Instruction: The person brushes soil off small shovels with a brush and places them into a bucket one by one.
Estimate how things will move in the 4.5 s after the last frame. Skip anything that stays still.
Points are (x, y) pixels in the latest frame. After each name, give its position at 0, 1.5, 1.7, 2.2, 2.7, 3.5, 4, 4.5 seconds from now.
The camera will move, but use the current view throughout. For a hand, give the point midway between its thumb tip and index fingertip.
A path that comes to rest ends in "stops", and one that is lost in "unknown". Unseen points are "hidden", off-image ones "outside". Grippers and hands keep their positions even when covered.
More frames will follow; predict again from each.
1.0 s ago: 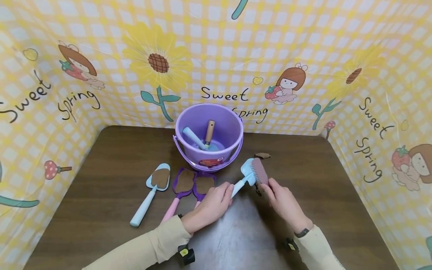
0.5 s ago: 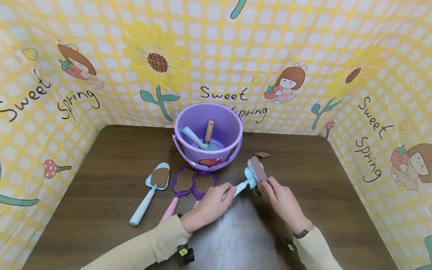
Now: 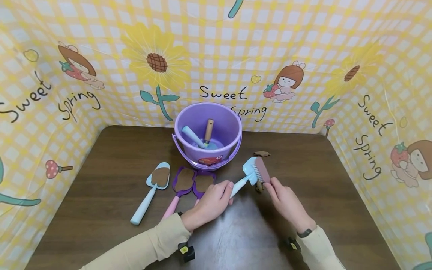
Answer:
pink scrub brush: (263, 172) (268, 171) (261, 175) (271, 168) (274, 167) (272, 172) stops
light blue shovel: (246, 179) (247, 179) (246, 179) (246, 179) (228, 149) (207, 141) (210, 140) (206, 144)
left hand: (225, 189) (227, 189) (225, 188) (226, 187) (210, 158) (200, 138) (202, 137) (205, 139)

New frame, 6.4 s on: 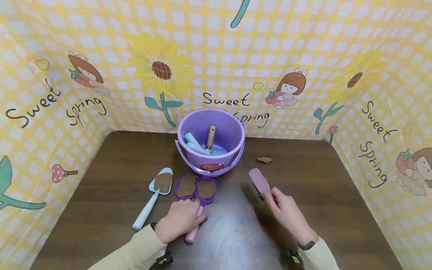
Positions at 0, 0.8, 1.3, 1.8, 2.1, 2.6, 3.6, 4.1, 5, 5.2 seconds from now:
pink scrub brush: (261, 183) (258, 186) (262, 183) (260, 183) (257, 185) (246, 188) (250, 182) (250, 184) stops
purple shovel with pink handle: (202, 205) (202, 207) (208, 203) (219, 198) (225, 192) (230, 188) (233, 186) stops
left hand: (194, 214) (191, 209) (196, 206) (204, 202) (210, 198) (215, 193) (221, 192) stops
right hand: (258, 198) (256, 202) (257, 197) (257, 197) (255, 198) (246, 199) (249, 196) stops

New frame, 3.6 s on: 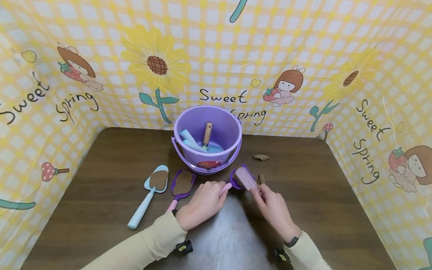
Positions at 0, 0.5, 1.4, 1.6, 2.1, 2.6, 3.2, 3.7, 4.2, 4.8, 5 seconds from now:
pink scrub brush: (247, 180) (247, 182) (246, 182) (245, 183) (248, 180) (247, 180) (246, 182) (254, 179) (258, 175) (253, 178) (254, 177)
right hand: (246, 194) (247, 194) (247, 194) (247, 195) (248, 192) (247, 192) (249, 193) (253, 191) stops

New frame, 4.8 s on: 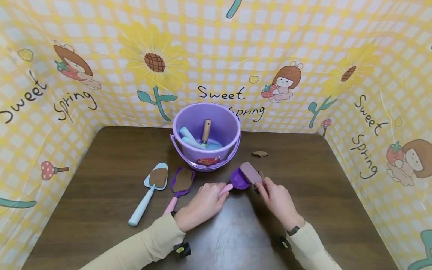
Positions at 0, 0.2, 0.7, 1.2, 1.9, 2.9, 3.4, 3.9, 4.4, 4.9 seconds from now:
pink scrub brush: (252, 175) (253, 174) (260, 170) (268, 168) (265, 170) (251, 174) (247, 172) (252, 169) (257, 169) (254, 169)
right hand: (253, 186) (254, 186) (259, 182) (266, 179) (262, 181) (250, 188) (246, 186) (251, 182) (256, 181) (252, 183)

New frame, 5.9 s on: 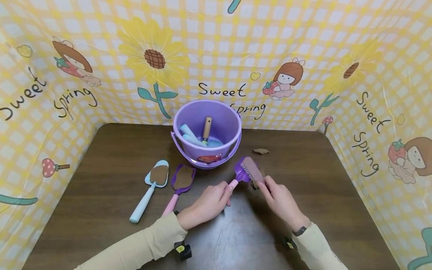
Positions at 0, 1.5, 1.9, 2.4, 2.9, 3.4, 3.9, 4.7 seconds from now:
pink scrub brush: (253, 170) (256, 169) (259, 167) (269, 160) (266, 162) (268, 163) (268, 166) (267, 170)
purple shovel with pink handle: (236, 181) (239, 183) (239, 184) (239, 181) (229, 168) (209, 138) (203, 132) (203, 138)
left hand: (224, 191) (226, 194) (227, 194) (225, 191) (212, 176) (194, 146) (187, 139) (193, 134)
right hand: (252, 186) (255, 182) (257, 182) (265, 173) (262, 175) (265, 177) (265, 179) (264, 181)

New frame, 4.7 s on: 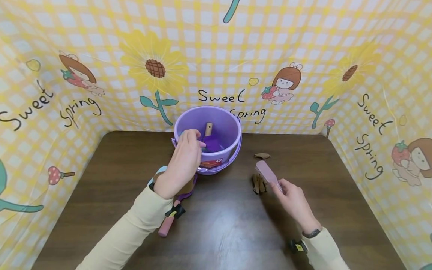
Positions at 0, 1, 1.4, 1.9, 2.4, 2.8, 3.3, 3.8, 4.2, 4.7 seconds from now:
pink scrub brush: (268, 174) (265, 174) (263, 174) (263, 175) (263, 176) (262, 177) (261, 178) (255, 179) (242, 185) (246, 180)
purple shovel with pink handle: (178, 200) (178, 200) (178, 200) (178, 200) (180, 198) (180, 198) (191, 200) (210, 198) (226, 191) (233, 186)
left hand: (192, 139) (190, 144) (187, 146) (179, 180) (173, 206) (170, 202) (182, 202) (197, 203) (215, 194) (221, 191)
right hand: (265, 185) (262, 185) (261, 186) (261, 187) (261, 188) (260, 188) (258, 189) (253, 190) (244, 197) (247, 192)

